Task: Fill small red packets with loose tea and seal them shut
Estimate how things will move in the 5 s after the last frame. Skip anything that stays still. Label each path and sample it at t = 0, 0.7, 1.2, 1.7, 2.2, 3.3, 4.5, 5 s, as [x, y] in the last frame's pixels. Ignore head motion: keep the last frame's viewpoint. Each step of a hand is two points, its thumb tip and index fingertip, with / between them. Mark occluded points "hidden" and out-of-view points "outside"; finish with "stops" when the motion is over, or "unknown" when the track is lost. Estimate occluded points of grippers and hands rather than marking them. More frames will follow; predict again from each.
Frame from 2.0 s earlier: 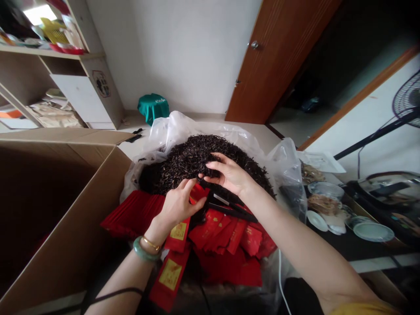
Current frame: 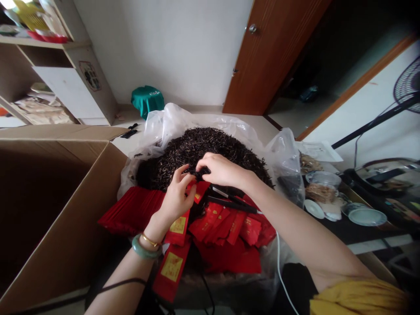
red tea packet with gold label: [199, 190] [198, 189] [195, 187] [197, 186] [197, 186] [197, 186] [197, 186] [201, 180]
left hand: [194, 185]/[197, 182] [194, 185]/[194, 179] [205, 191]/[186, 168] [202, 191]/[193, 173] [202, 190]/[193, 176] [201, 191]/[193, 173] [204, 189]/[188, 165] [207, 191]/[201, 183]
right hand: [205, 176]/[196, 174] [203, 174]/[193, 174] [203, 178]/[188, 174] [202, 178]/[196, 179] [201, 177]/[195, 182] [197, 184]/[195, 168] [198, 171]/[197, 170] [202, 176]/[198, 174]

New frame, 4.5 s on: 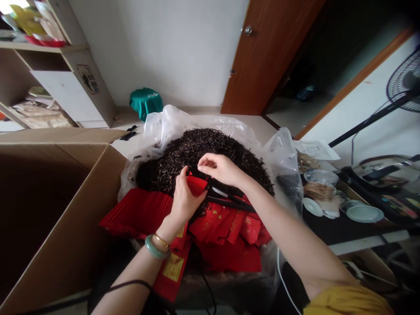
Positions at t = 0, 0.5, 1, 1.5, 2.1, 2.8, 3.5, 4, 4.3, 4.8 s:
red tea packet with gold label: [196, 186] [200, 181] [199, 185] [198, 183] [195, 196] [199, 184] [201, 192] [198, 195] stops
left hand: [203, 189]/[187, 166] [206, 191]/[200, 183] [205, 193]/[197, 188] [207, 192]/[198, 185] [196, 178]/[195, 181] [205, 191]/[193, 166] [195, 186]/[201, 182] [194, 191]/[201, 194] stops
right hand: [197, 171]/[196, 170] [201, 176]/[197, 175] [199, 175]/[200, 186] [207, 158]/[203, 160] [199, 179]/[199, 175] [204, 176]/[203, 178] [207, 173]/[206, 182] [202, 187]/[192, 183] [205, 172]/[199, 167] [200, 172]/[194, 164]

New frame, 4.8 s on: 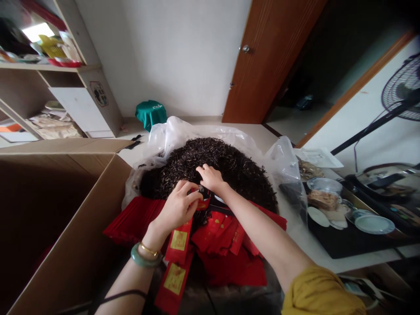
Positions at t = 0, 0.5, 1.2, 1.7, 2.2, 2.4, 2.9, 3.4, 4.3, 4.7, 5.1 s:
left hand: [196, 198]/[202, 201] [196, 195]/[202, 198] [196, 195]/[201, 197] [195, 195]/[202, 196] [199, 198]/[201, 198] [198, 196]/[201, 196] [199, 196]/[202, 197] [200, 200]/[200, 202] [199, 202]/[193, 203] [200, 201]/[196, 200] [201, 191]/[197, 194]
right hand: [202, 181]/[196, 172] [209, 168]/[207, 165] [206, 187]/[200, 187] [203, 177]/[199, 178] [203, 198]/[203, 197] [203, 196]/[201, 197] [205, 199]/[208, 197] [201, 202]/[201, 197] [201, 203]/[201, 198] [201, 196]/[197, 193] [203, 192]/[203, 193]

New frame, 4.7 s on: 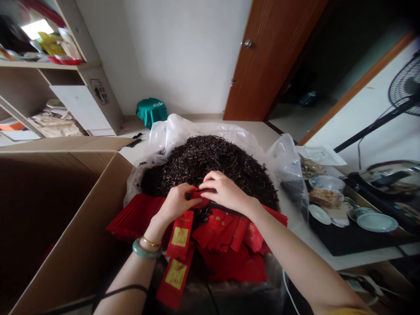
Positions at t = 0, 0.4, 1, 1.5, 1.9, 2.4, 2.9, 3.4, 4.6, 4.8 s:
red tea packet with gold label: [198, 197] [195, 204] [205, 213] [198, 203] [202, 209] [208, 222] stops
black handheld heat sealer with white cord: [230, 209] [230, 209] [230, 209] [226, 203] [239, 190] [227, 204] stops
left hand: [201, 198]/[196, 197] [201, 188]/[197, 191] [219, 209]/[214, 206] [210, 194]/[205, 193] [216, 203]/[211, 200] [225, 220]/[219, 216] [224, 219]/[218, 217] [223, 218]/[217, 217] [224, 215]/[217, 214] [224, 212]/[216, 213]
right hand: [201, 193]/[197, 190] [203, 189]/[203, 190] [217, 191]/[212, 188] [221, 210]/[220, 193] [226, 193]/[222, 181] [215, 211]/[211, 200] [214, 210]/[213, 203] [215, 209]/[213, 204] [215, 209]/[216, 203] [215, 208]/[217, 203]

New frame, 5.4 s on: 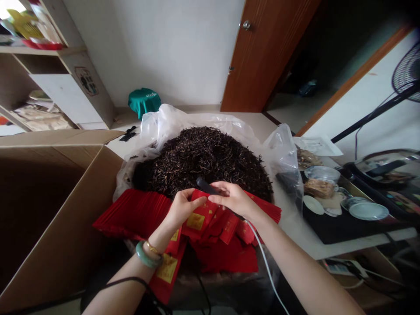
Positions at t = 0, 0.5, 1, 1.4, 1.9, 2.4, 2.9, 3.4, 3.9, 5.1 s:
red tea packet with gold label: [198, 215] [205, 215] [198, 219] [165, 226] [163, 227] [160, 223] stops
black handheld heat sealer with white cord: [217, 192] [222, 190] [223, 192] [232, 188] [235, 190] [231, 200] stops
red tea packet with gold label: hidden hidden hidden [202, 223] [202, 223] [202, 223] [202, 223] [196, 222] [199, 212] [210, 200]
left hand: [210, 198]/[205, 199] [202, 186]/[202, 202] [203, 195]/[199, 200] [177, 203]/[181, 197] [180, 209]/[184, 203] [193, 237]/[196, 229] [191, 225]/[198, 216] [191, 223]/[198, 213] unknown
right hand: [207, 198]/[206, 187] [210, 192]/[212, 177] [210, 194]/[214, 180] [217, 187]/[220, 178] [224, 195]/[224, 182] [224, 204]/[226, 186] [209, 225]/[201, 215] [200, 227]/[200, 226] [216, 203]/[209, 190] [215, 203]/[215, 207]

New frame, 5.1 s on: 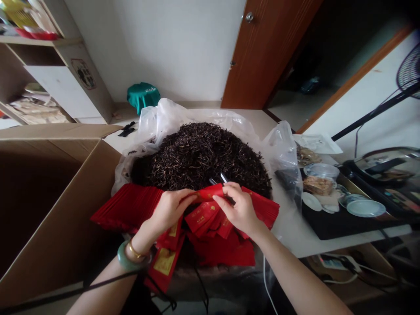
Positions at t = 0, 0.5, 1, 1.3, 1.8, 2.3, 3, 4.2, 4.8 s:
red tea packet with gold label: [208, 194] [211, 198] [209, 202] [210, 205] [207, 206] [204, 208] [184, 189] stops
handful of dark tea leaves: hidden hidden hidden hidden hidden hidden hidden [202, 156] [193, 162]
left hand: [196, 198]/[200, 197] [205, 207]/[207, 188] [199, 202]/[206, 192] [203, 205]/[206, 199] [210, 214]/[211, 194] [207, 216]/[209, 196] [189, 194]/[186, 174] [190, 192]/[183, 181] [181, 183]/[184, 184]
right hand: [213, 197]/[213, 202] [209, 198]/[201, 201] [208, 201]/[199, 204] [205, 205]/[201, 211] [205, 203]/[198, 206] [209, 202]/[194, 202] [198, 187]/[189, 178] [192, 161]/[196, 152] [185, 170]/[185, 160]

